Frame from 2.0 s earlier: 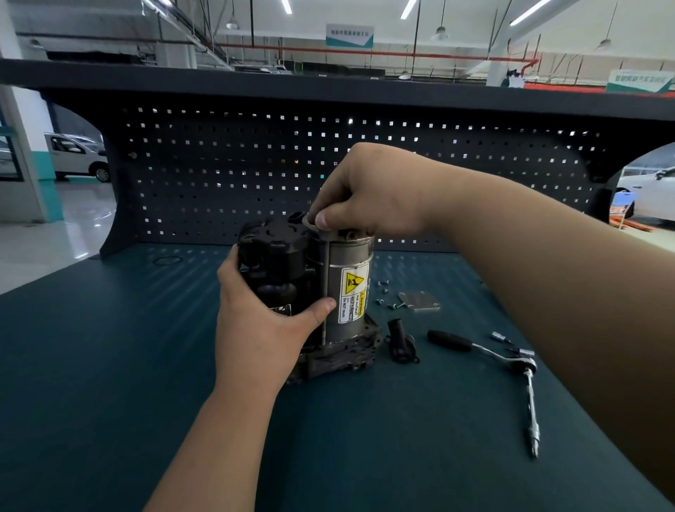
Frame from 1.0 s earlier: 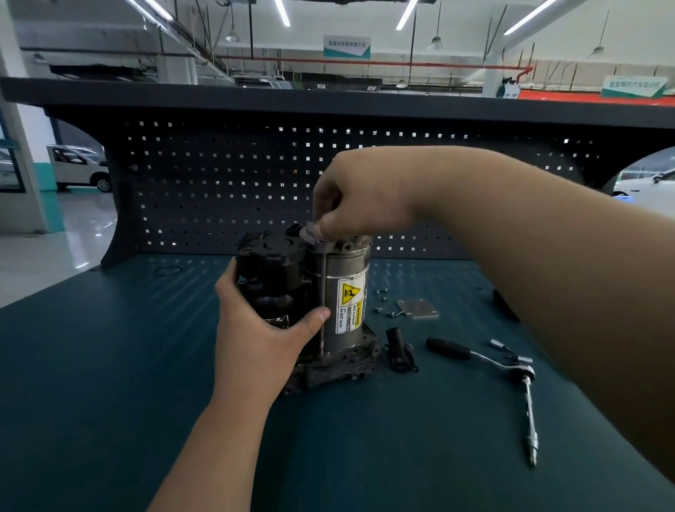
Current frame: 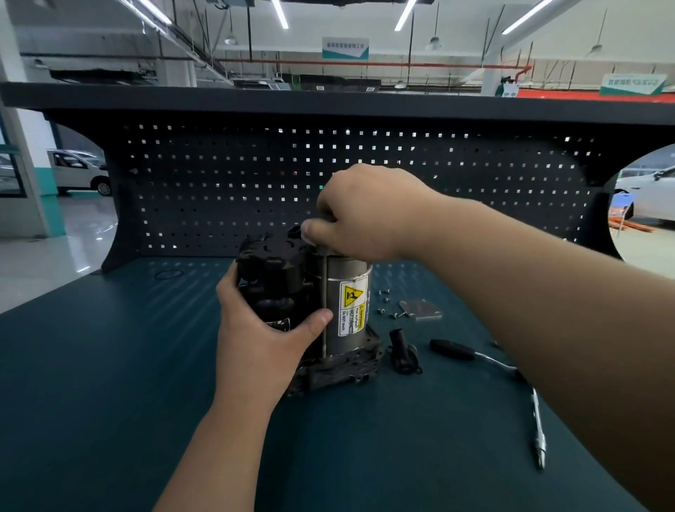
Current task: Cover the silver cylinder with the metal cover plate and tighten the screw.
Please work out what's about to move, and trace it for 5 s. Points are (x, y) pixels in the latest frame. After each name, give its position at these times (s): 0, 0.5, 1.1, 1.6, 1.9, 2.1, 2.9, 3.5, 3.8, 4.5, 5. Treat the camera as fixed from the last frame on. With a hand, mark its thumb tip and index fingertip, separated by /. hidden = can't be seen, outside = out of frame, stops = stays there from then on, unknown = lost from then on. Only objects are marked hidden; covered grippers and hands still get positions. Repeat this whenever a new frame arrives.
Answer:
compressor assembly with silver cylinder: (313, 308) (311, 302) (369, 324) (408, 361) (405, 368) (393, 358) (346, 365) (355, 346) (341, 336) (324, 317) (322, 312)
left hand: (329, 317)/(250, 258) (297, 298)/(254, 269) (351, 272)/(331, 253) (397, 314)/(369, 280) (453, 429)/(394, 343) (407, 379)/(368, 306) (368, 403)/(361, 319) (376, 384)/(360, 288) (397, 363)/(380, 277) (367, 349)/(349, 275) (382, 332)/(361, 264)
right hand: (298, 210)/(344, 222) (329, 329)/(350, 286) (396, 333)/(395, 290) (446, 314)/(426, 302) (428, 312)/(434, 338) (427, 312)/(428, 326) (470, 324)/(455, 326) (437, 325)/(420, 324) (434, 330)/(413, 317) (450, 310)/(440, 302) (439, 321)/(430, 323)

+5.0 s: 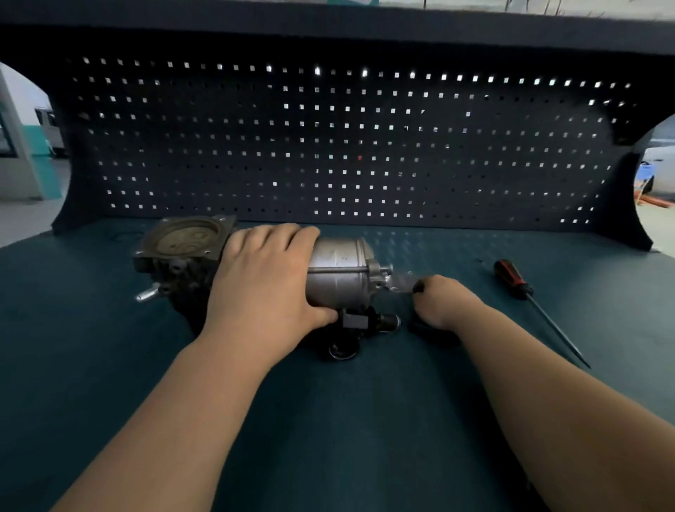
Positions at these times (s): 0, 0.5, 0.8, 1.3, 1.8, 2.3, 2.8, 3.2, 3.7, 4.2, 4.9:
compressor assembly with silver cylinder: (264, 283) (264, 283) (257, 282) (266, 279) (263, 280) (268, 276) (272, 274) stops
ratchet wrench with black handle and extension: (438, 335) (438, 335) (438, 335) (509, 327) (502, 322) (495, 295) (501, 292) (512, 280) (492, 286) (516, 282) (507, 272)
left hand: (341, 310)/(319, 223) (337, 313)/(319, 226) (327, 319)/(322, 238) (327, 317)/(324, 240) (367, 285)/(324, 242) (402, 277)/(323, 240) (389, 278)/(344, 229) (403, 270)/(348, 226) (403, 292)/(392, 224) (397, 278)/(397, 264) (394, 275)/(400, 269)
right hand: (423, 297)/(414, 299) (420, 261)/(405, 263) (476, 329)/(480, 331) (518, 287)/(510, 307) (499, 288)/(496, 277) (496, 262)/(489, 249) (500, 255)/(493, 241) (518, 228)/(505, 237) (502, 238)/(494, 271) (555, 220)/(527, 264) (516, 236)/(506, 251)

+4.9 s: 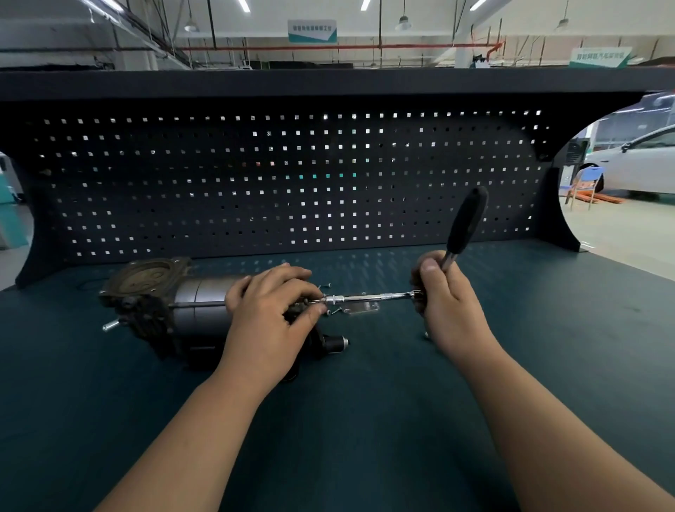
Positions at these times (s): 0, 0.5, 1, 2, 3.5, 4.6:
ratchet wrench with black handle and extension: (426, 289) (433, 283) (427, 300) (410, 285) (416, 296) (416, 301)
left hand: (325, 303)/(325, 298) (318, 299)/(319, 295) (306, 299)/(308, 291) (315, 300)/(310, 292) (325, 294)/(316, 294) (328, 301)/(311, 295)
right hand: (418, 261)/(408, 275) (423, 293)/(410, 279) (416, 316)/(414, 288) (403, 256)/(400, 299) (416, 267)/(404, 300) (412, 274)/(403, 302)

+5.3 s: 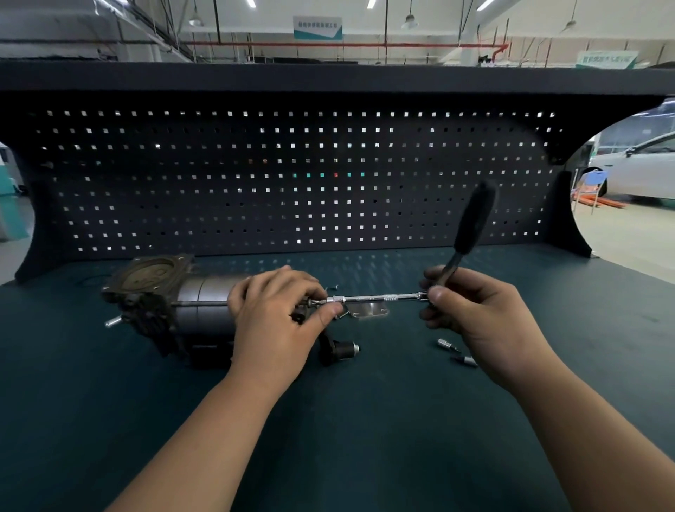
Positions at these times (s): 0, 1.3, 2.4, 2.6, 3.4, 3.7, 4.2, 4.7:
ratchet wrench with black handle and extension: (433, 292) (428, 302) (433, 301) (432, 303) (431, 308) (432, 304) (428, 282) (422, 295)
left hand: (342, 303)/(327, 301) (337, 295)/(329, 306) (338, 296)/(334, 298) (338, 299)/(333, 298) (337, 301)/(333, 301) (340, 304)/(334, 284) (336, 297)/(323, 261) (335, 298)/(331, 290)
right hand: (425, 290)/(421, 276) (419, 276)/(427, 301) (421, 275)/(430, 302) (426, 282)/(426, 299) (417, 274)/(418, 305) (431, 283)/(429, 300) (407, 250)/(415, 282) (409, 269)/(413, 297)

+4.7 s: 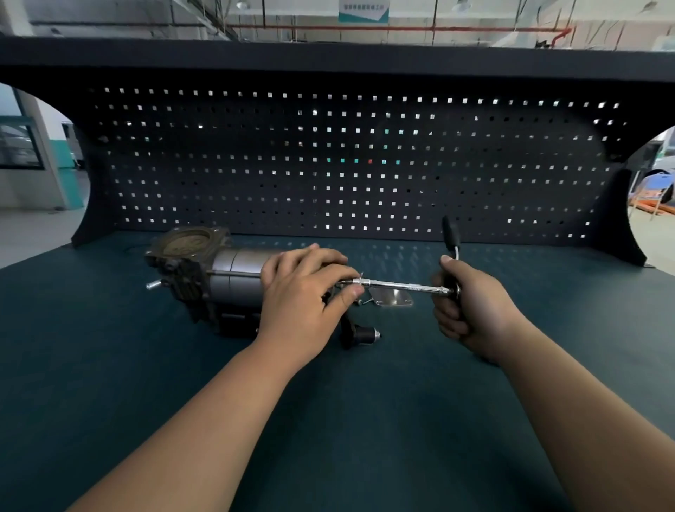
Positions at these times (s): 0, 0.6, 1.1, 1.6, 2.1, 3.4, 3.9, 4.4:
left hand: (360, 281)/(357, 274) (356, 281)/(352, 258) (356, 282)/(355, 277) stops
right hand: (439, 259)/(440, 287) (445, 256)/(448, 286) (438, 265)/(436, 293) (453, 265)/(448, 277) (436, 263)/(440, 293) (446, 249)/(443, 285) (445, 262)/(441, 289) (447, 259)/(444, 283)

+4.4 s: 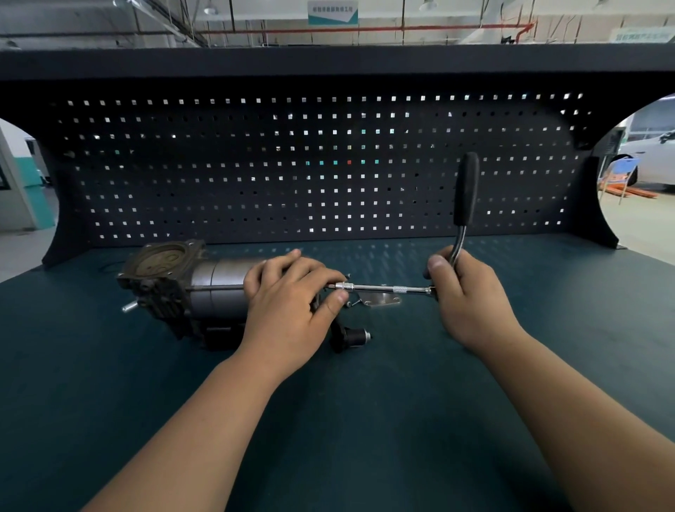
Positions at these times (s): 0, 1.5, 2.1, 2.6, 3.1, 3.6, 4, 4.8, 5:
right hand: (431, 256)/(430, 280) (437, 245)/(423, 274) (430, 252)/(420, 276) (436, 263)/(429, 263) (432, 242)/(411, 281) (419, 260)/(417, 287) (430, 266)/(425, 270) (433, 240)/(414, 273) (432, 251)/(430, 275)

